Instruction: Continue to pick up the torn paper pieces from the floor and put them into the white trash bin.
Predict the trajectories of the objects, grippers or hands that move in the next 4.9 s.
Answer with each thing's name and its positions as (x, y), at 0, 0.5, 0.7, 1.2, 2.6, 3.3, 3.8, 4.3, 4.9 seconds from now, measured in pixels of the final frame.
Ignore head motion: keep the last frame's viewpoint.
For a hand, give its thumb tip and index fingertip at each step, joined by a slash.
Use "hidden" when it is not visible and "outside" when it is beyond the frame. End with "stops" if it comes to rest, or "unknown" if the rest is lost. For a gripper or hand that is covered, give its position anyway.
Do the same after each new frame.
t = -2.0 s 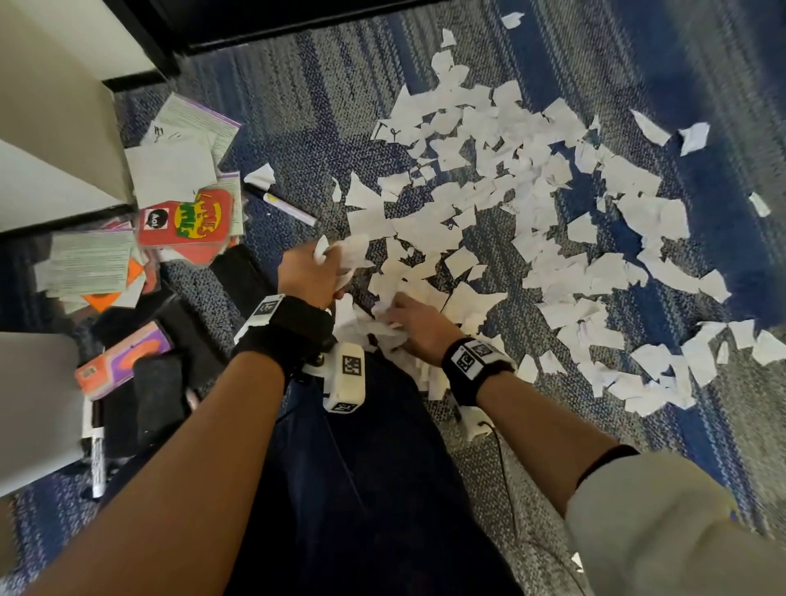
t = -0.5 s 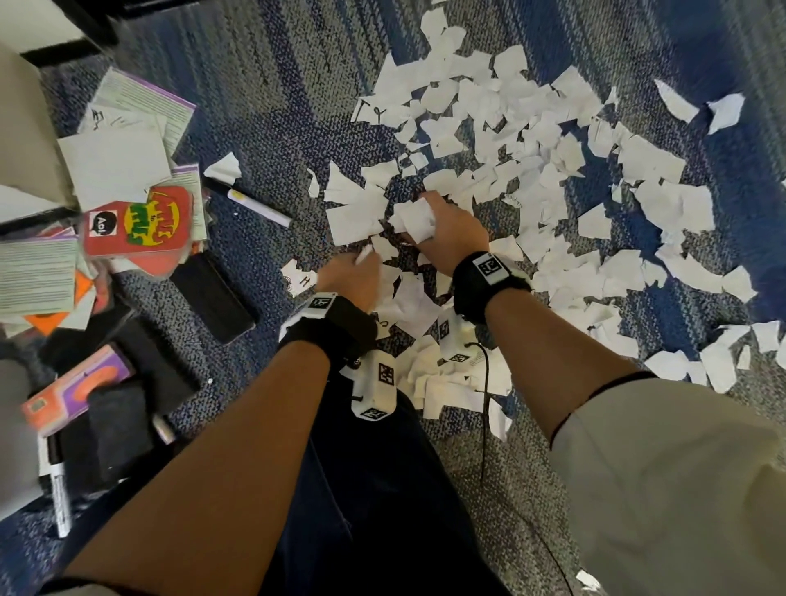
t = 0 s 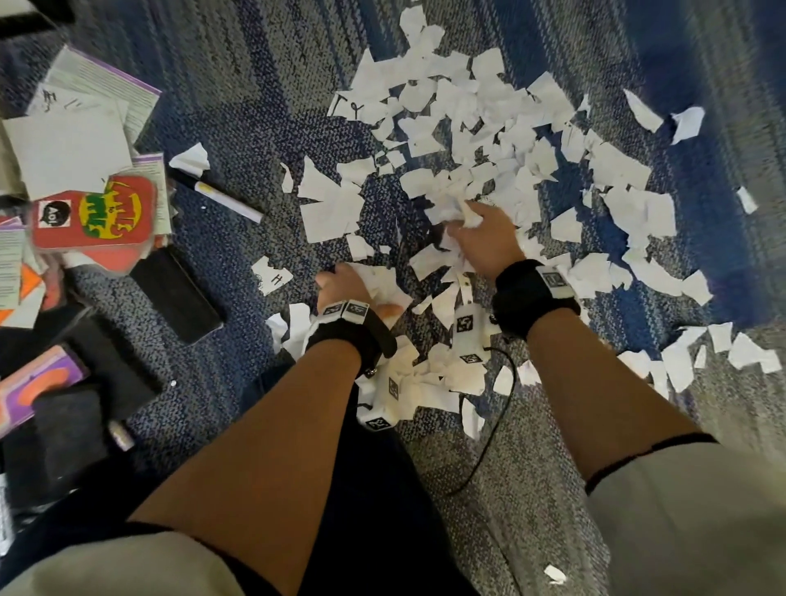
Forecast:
bunch of torn white paper pieces: (372, 283) (370, 275) (364, 274) (424, 175) (258, 207) (122, 300) hidden hidden outside
bunch of torn white paper pieces: (462, 217) (523, 250) (506, 239) (556, 227) (497, 222) (447, 248) outside hidden outside
left hand: (399, 307)/(339, 272) (366, 288)/(349, 274) (364, 288)/(352, 282) (412, 182)/(437, 166) (261, 205)/(244, 216) (120, 288)/(126, 292) unknown
right hand: (445, 220)/(451, 216) (489, 254)/(541, 246) (505, 264)/(511, 234) (522, 232)/(529, 240) (477, 214)/(496, 212) (438, 264)/(453, 266) outside unknown

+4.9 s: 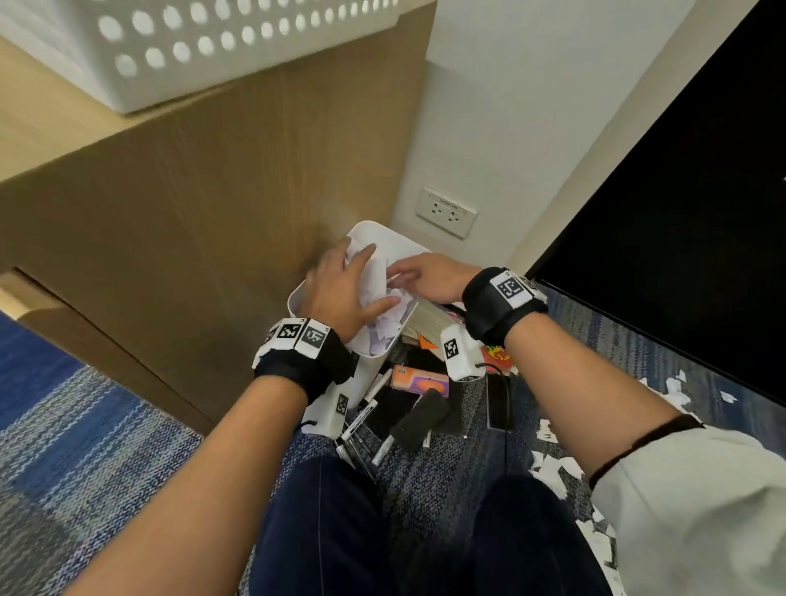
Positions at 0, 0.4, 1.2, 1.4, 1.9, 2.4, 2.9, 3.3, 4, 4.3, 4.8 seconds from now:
bunch of torn white paper pieces: hidden hidden hidden hidden (555, 469) (555, 466) (561, 424) (610, 422) (631, 447) (605, 439) (598, 464)
bunch of torn white paper pieces: hidden hidden (622, 579) (589, 540) (655, 546) (647, 537) (711, 542) (701, 541) (699, 542) (701, 542) (701, 575)
left hand: (396, 294)/(367, 248) (400, 291)/(379, 242) (568, 470)/(535, 436) (552, 479)/(512, 435) (575, 500)/(544, 455) (559, 472)/(557, 468) (561, 433)/(558, 418) (638, 445)/(611, 405) (633, 451)/(631, 448) (617, 447)/(602, 440) (612, 471)/(600, 464)
right hand: (413, 282)/(384, 280) (505, 307)/(485, 297) (598, 585)/(640, 569) (571, 560)/(598, 522) (661, 569)/(662, 550) (635, 530)/(640, 530) (698, 525)/(720, 545) (677, 526)/(697, 538) (675, 526)/(695, 538) (684, 530)/(697, 535) (698, 589)/(688, 585)

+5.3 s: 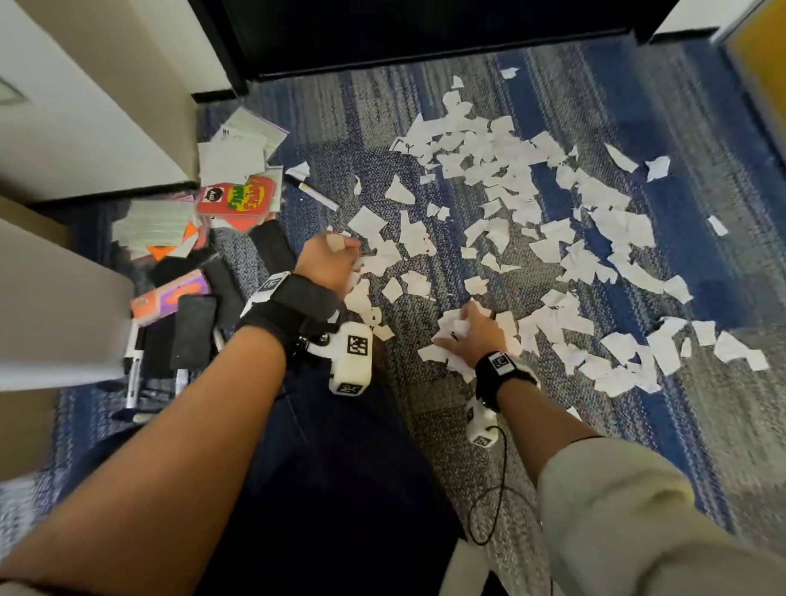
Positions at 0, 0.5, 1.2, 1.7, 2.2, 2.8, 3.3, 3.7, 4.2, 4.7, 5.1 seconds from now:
bunch of torn white paper pieces: (338, 245) (349, 272) (362, 276) (325, 237) outside outside outside outside hidden hidden hidden
bunch of torn white paper pieces: (457, 328) (463, 320) (459, 320) (469, 301) (82, 74) outside outside outside hidden hidden hidden
left hand: (350, 257)/(356, 260) (367, 278)/(368, 275) (382, 283)/(383, 281) (343, 242)/(347, 245) outside outside outside outside outside outside (199, 189)/(197, 177)
right hand: (433, 341)/(462, 322) (434, 339)/(478, 314) (443, 328)/(463, 325) (448, 293)/(454, 303) (38, 72)/(41, 81) outside outside outside outside outside (440, 225)/(436, 235)

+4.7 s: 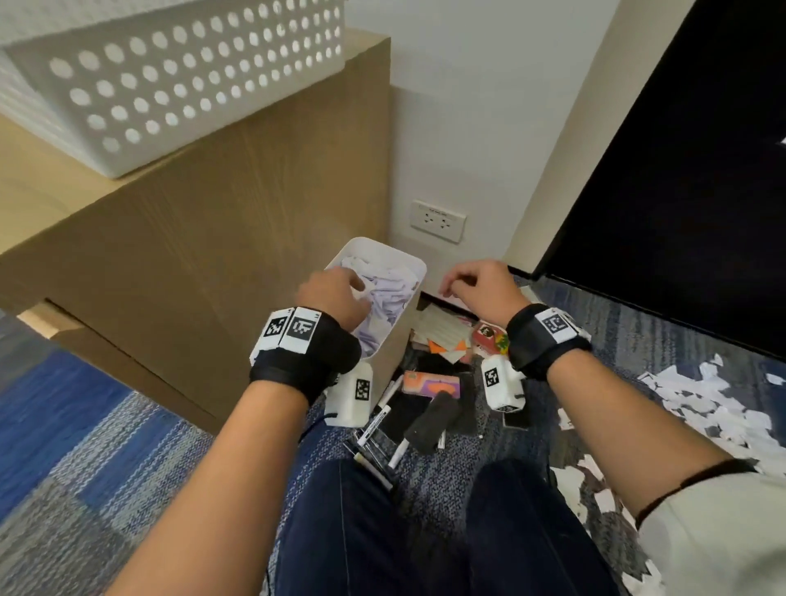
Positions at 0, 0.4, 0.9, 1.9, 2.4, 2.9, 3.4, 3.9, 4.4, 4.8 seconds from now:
bunch of torn white paper pieces: hidden hidden hidden hidden hidden hidden hidden (697, 388) (743, 424) (730, 428)
bunch of torn white paper pieces: hidden hidden outside (729, 504) outside (772, 445) (768, 502) (760, 496) (753, 491) (755, 493)
left hand: (367, 297)/(364, 286) (615, 381)/(615, 373) (638, 436)/(617, 417) (656, 518)/(641, 446) (645, 515)/(638, 447) (644, 518)/(636, 446) (651, 511)/(638, 449) (715, 425)/(690, 370) (760, 467)/(731, 438) (738, 434)/(731, 430)
right hand: (457, 289)/(441, 294) (743, 500)/(733, 504) outside (709, 516)/(729, 491) outside (743, 433)/(761, 431) (773, 499)/(779, 503) (763, 498)/(767, 504) (758, 495)/(758, 497) (760, 494)/(762, 493)

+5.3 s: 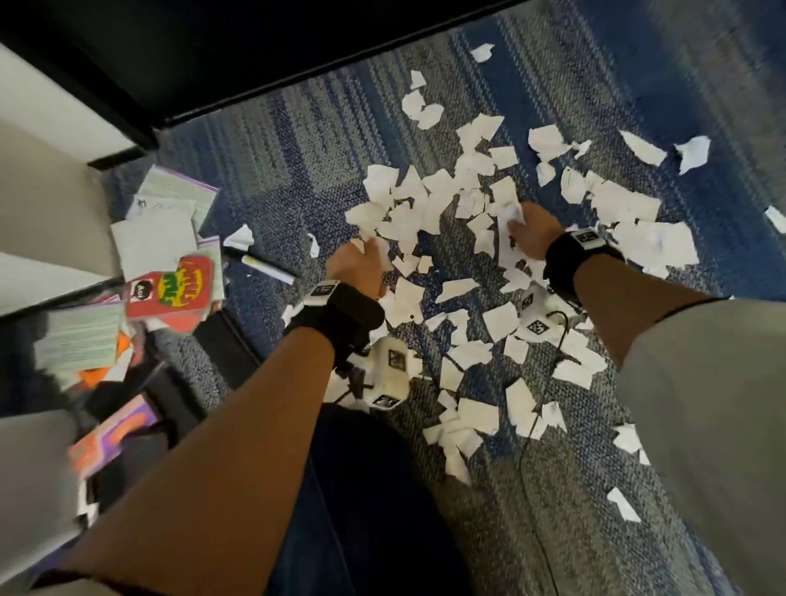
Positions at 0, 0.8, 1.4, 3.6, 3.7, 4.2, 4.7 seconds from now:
bunch of torn white paper pieces: (371, 248) outside outside hidden hidden hidden hidden
bunch of torn white paper pieces: (510, 221) outside outside hidden hidden hidden hidden
bunch of torn white paper pieces: hidden hidden hidden (339, 373) (339, 374) (337, 358) (336, 333)
bunch of torn white paper pieces: hidden hidden hidden (447, 412) (464, 379) (459, 343) (464, 349)
left hand: (371, 237)/(365, 262) outside outside (335, 380)/(301, 364) (339, 386)/(306, 360) (340, 368)/(333, 353) (423, 363)/(349, 308)
right hand: (511, 224)/(529, 211) outside outside (444, 418)/(462, 420) (467, 396)/(477, 399) (434, 380)/(460, 318) (449, 374)/(461, 335)

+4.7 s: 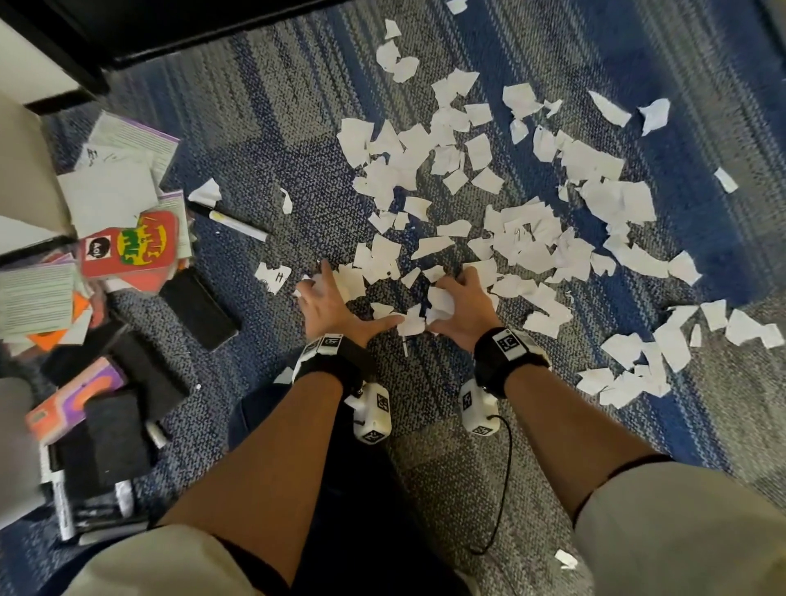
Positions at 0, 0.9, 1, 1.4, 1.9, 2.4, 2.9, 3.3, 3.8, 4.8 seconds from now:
bunch of torn white paper pieces: (312, 289) (268, 282) (264, 282) (271, 273) (239, 286) (238, 286) (236, 286) (233, 284) (274, 281) (275, 200)
bunch of torn white paper pieces: (440, 304) (387, 248) (367, 252) (355, 262) (391, 253) (370, 270) (378, 271) (384, 244) (376, 226) (359, 255)
left hand: (400, 316)/(324, 264) (260, 288)/(261, 267) (237, 290)/(237, 267) (305, 267)/(262, 266) (242, 278)/(233, 272) (235, 291)/(253, 279) (243, 278)/(228, 285) (224, 282)/(222, 287) (291, 274)/(268, 278) (290, 183)/(277, 196)
right hand: (426, 327)/(436, 290) (381, 249)/(391, 242) (339, 260)/(375, 239) (337, 275)/(370, 243) (392, 264)/(400, 267) (345, 279)/(376, 259) (356, 276)/(375, 259) (356, 253)/(388, 224) (365, 234)/(376, 227) (352, 259)/(357, 262)

